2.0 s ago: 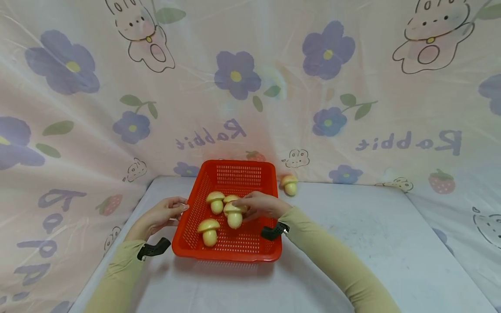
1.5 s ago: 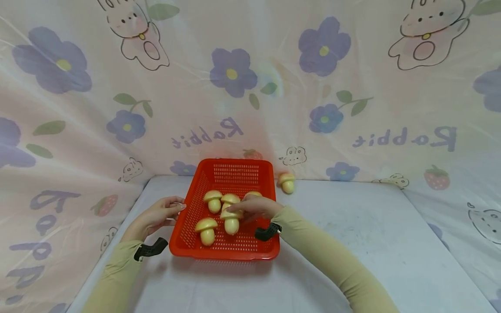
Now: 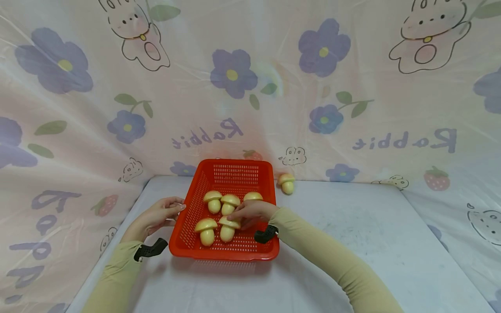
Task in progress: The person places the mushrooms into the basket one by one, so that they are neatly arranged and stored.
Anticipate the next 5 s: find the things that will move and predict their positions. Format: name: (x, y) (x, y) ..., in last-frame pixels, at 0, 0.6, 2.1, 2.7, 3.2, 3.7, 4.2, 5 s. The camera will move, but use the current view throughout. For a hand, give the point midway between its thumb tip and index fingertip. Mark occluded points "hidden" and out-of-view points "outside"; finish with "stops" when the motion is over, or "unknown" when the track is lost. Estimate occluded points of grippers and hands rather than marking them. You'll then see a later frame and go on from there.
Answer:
right hand: (231, 222) (231, 220) (231, 203) (248, 183) (279, 171) (302, 175) (303, 183) (299, 186)

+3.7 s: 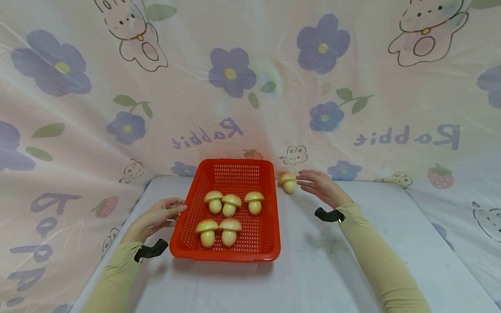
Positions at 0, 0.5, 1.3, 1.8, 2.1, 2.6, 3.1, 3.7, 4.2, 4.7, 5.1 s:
yellow toy mushroom: (288, 183) (288, 183) (288, 183) (288, 183) (288, 181) (288, 181) (290, 184) (293, 179) (285, 181) (274, 186) (266, 190)
right hand: (303, 174) (304, 182) (300, 185) (297, 184) (295, 185) (293, 185) (295, 187) (298, 183) (290, 186) (280, 186) (270, 190)

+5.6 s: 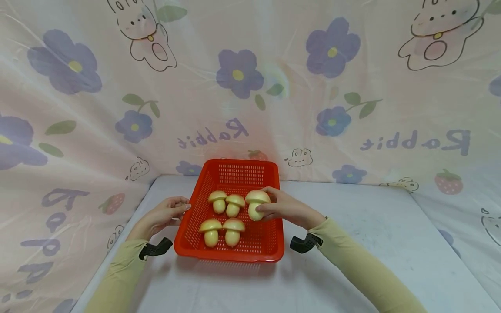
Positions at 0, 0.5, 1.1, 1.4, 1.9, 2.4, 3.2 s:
yellow toy mushroom: (257, 204) (249, 216) (249, 219) (250, 224) (253, 228) (254, 228) (257, 236)
right hand: (257, 204) (248, 216) (248, 218) (251, 225) (253, 228) stops

